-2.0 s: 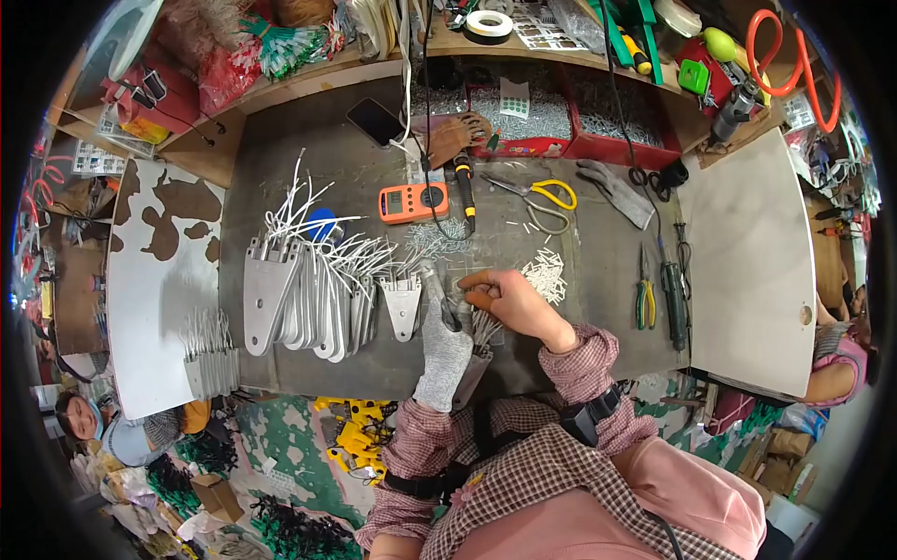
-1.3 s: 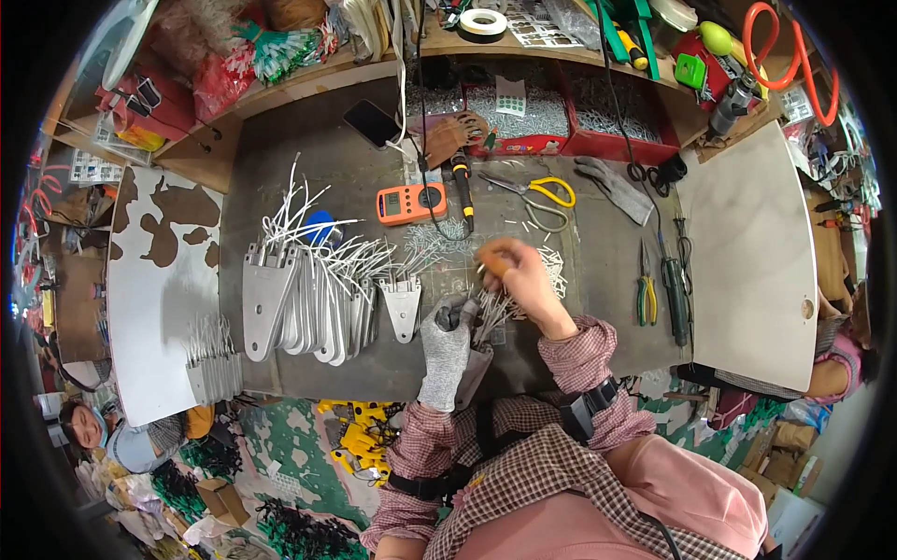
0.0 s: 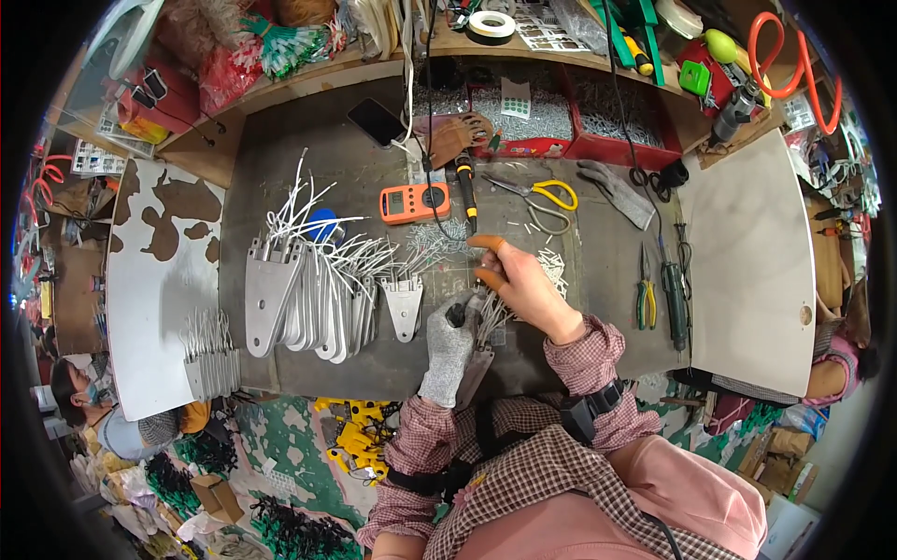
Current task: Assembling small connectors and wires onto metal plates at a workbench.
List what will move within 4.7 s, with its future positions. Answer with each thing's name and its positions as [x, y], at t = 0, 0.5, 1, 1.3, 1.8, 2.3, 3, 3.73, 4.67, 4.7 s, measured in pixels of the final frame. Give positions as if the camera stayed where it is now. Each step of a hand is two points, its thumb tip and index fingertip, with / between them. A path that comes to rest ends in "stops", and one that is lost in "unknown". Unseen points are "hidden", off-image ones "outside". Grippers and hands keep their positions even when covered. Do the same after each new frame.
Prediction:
triangular metal plate with wires: [404, 307] [404, 307] [404, 307] [404, 307] [404, 307] [420, 316] hidden hidden hidden hidden
left hand: [475, 302]/[475, 295] [473, 301]/[474, 295] [477, 318]/[459, 293] [471, 335]/[439, 304] [475, 336]/[436, 297] [431, 326]/[405, 305] [497, 301]/[479, 281] [493, 294]/[491, 312] [488, 331]/[467, 300] [486, 337]/[461, 302]
right hand: [480, 276]/[474, 241] [482, 278]/[476, 247] [470, 306]/[460, 283] [473, 321]/[463, 307] [466, 328]/[459, 318] [476, 310]/[469, 329] [510, 281]/[516, 270] [498, 274]/[499, 257] [487, 312]/[480, 291] [487, 317]/[480, 296]

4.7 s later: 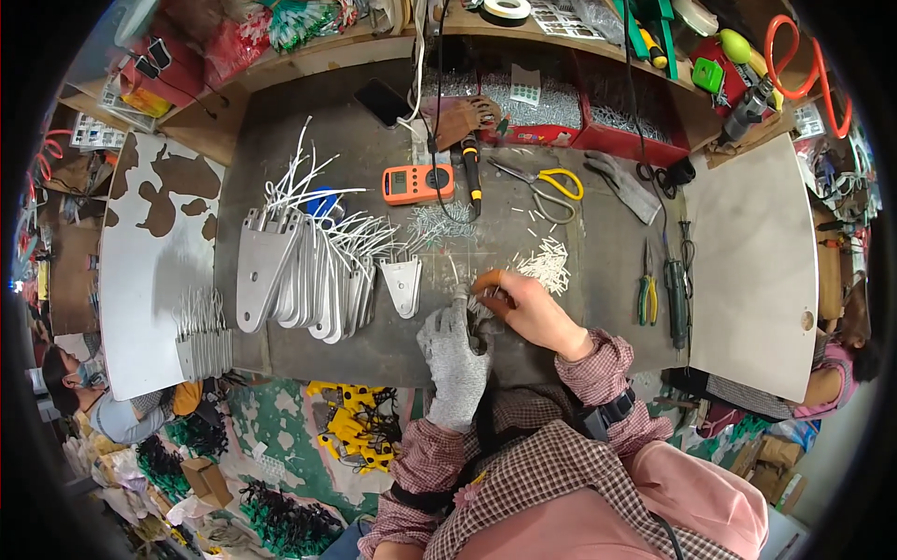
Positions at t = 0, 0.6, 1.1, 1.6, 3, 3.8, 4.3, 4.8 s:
triangular metal plate with wires: [402, 284] [402, 284] [402, 284] [402, 284] [401, 279] [452, 332] hidden hidden
left hand: [484, 325]/[460, 288] [463, 319]/[433, 281] [458, 270]/[462, 278] [469, 285]/[464, 289] [420, 285]/[398, 266] [481, 368]/[481, 338] [488, 277]/[492, 276] [487, 293]/[478, 283]
right hand: [487, 303]/[479, 282] [498, 236]/[495, 237] [503, 235]/[505, 230] [477, 257]/[475, 238] [501, 243]/[500, 231] [530, 205]/[531, 202] [525, 237]/[534, 227] [508, 251]/[508, 240]

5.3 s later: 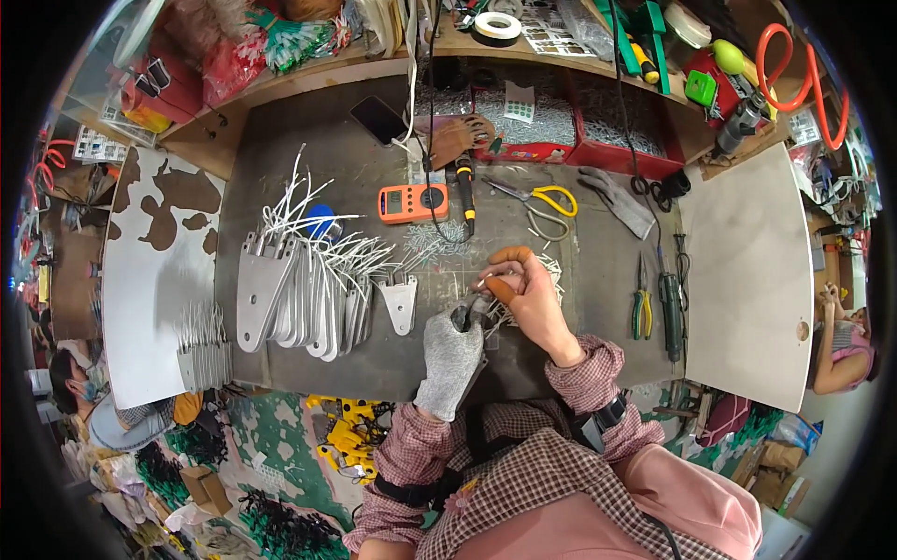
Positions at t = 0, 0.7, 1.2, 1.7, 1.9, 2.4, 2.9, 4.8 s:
left hand: [480, 304]/[479, 312] [477, 346]/[449, 305] [474, 357]/[445, 309] [449, 286]/[451, 293] [449, 285]/[457, 283] [458, 297]/[453, 282] [463, 299]/[463, 303] [464, 344]/[421, 300]
right hand: [488, 282]/[491, 261] [482, 333]/[472, 317] [471, 345]/[462, 334] [515, 274]/[517, 270] [521, 269]/[525, 265] [471, 268]/[473, 260] [470, 277]/[463, 237] [458, 335]/[453, 327]

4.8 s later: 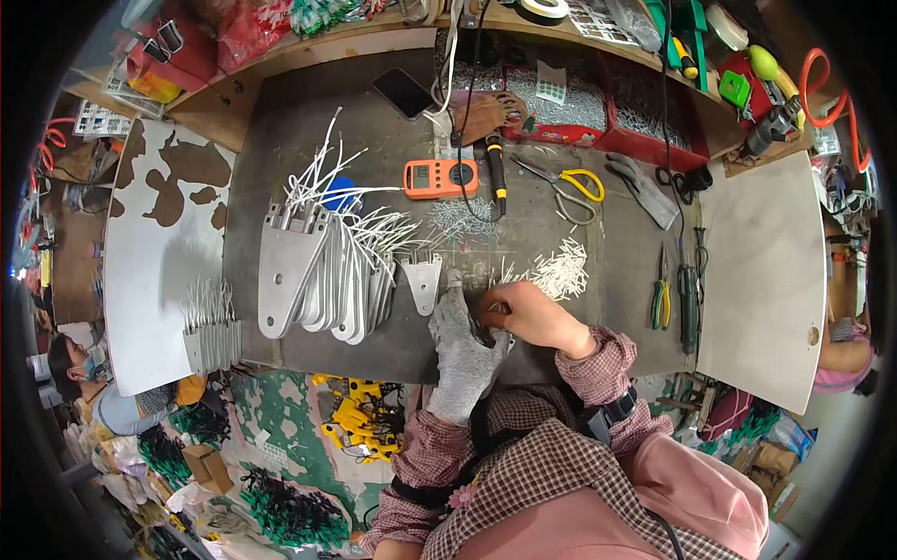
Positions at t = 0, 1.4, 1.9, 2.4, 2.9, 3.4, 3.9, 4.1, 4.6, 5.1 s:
stack of metal plates with white wires: [486, 333] [486, 333] [486, 333] [486, 333] [486, 333] [486, 333] [505, 350] [512, 357] [523, 368] [516, 358]
triangular metal plate with wires: [423, 281] [503, 297] hidden hidden hidden hidden hidden hidden hidden hidden
left hand: [491, 327]/[450, 280] [522, 300]/[505, 271] [525, 291]/[521, 287] [525, 291]/[514, 299] [511, 321]/[494, 287] [501, 338]/[478, 291] [494, 365]/[458, 312] [506, 374]/[463, 309] [512, 379]/[473, 303] [497, 319]/[467, 273]
right hand: [487, 318]/[481, 310] [551, 221]/[554, 208] [535, 255]/[535, 247] [529, 268]/[534, 244] [515, 307]/[509, 288] [512, 324]/[505, 314] [510, 327]/[500, 317] [521, 333]/[511, 320] [521, 345]/[522, 326] [575, 231]/[572, 224]

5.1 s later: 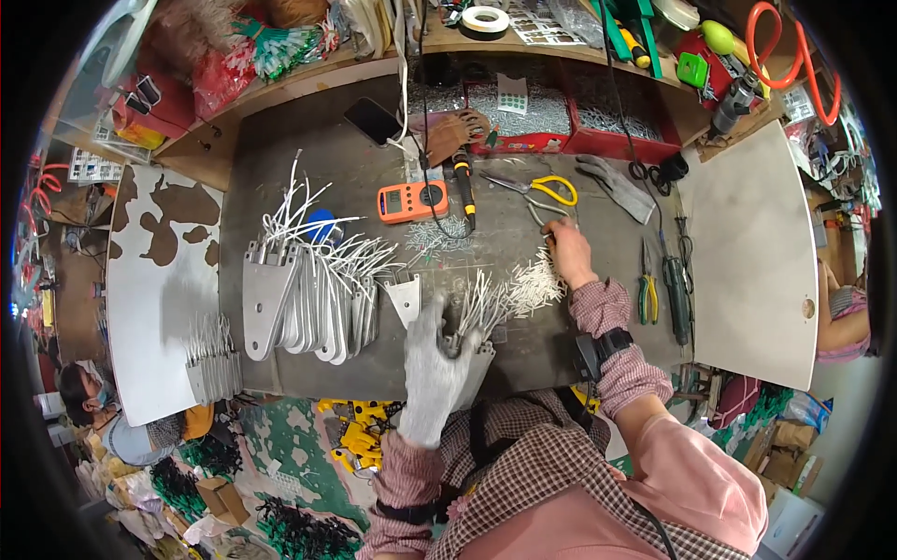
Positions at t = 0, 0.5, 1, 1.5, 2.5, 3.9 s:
stack of metal plates with white wires: [475, 367] [475, 367] [475, 367] [475, 367] [475, 367] [489, 399]
left hand: [471, 333]/[436, 292] [474, 292]/[473, 292] [467, 305]/[460, 300] [472, 302]/[463, 301] [471, 336]/[437, 295] [436, 349]/[444, 341]
right hand: [547, 238]/[544, 231] [510, 262]/[510, 252] [484, 279]/[483, 259] [478, 282]/[477, 255] [477, 326]/[467, 312] [470, 404]/[474, 357]

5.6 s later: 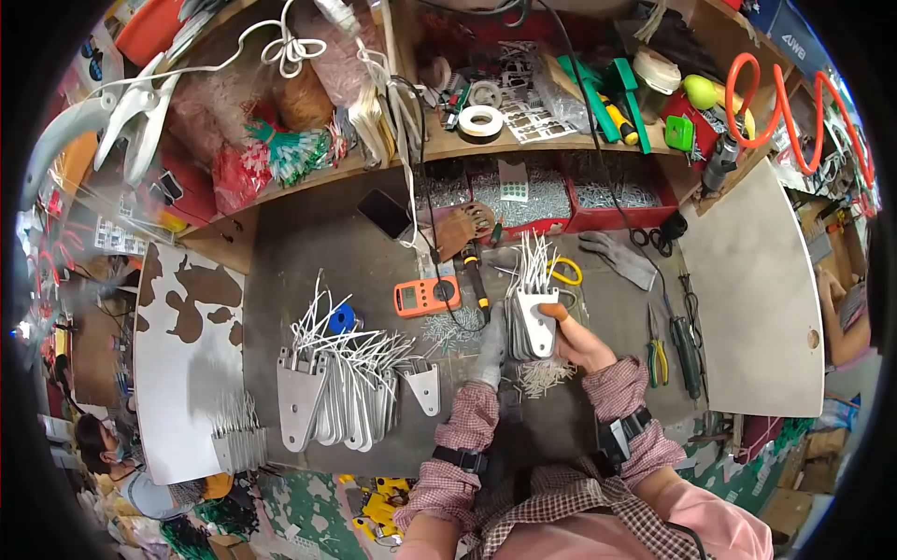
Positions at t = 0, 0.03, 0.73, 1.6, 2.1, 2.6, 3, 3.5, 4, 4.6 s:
stack of metal plates with white wires: [533, 321] [534, 319] [494, 319] [491, 320] [498, 317] stops
left hand: [494, 304]/[516, 305] [494, 303]/[515, 305] [460, 290]/[494, 297] [458, 308]/[486, 302] [432, 408]/[430, 377] unknown
right hand: [541, 305]/[518, 307] [542, 300]/[519, 304] [523, 303]/[494, 301] [524, 308]/[488, 304] [599, 310]/[593, 287] unknown

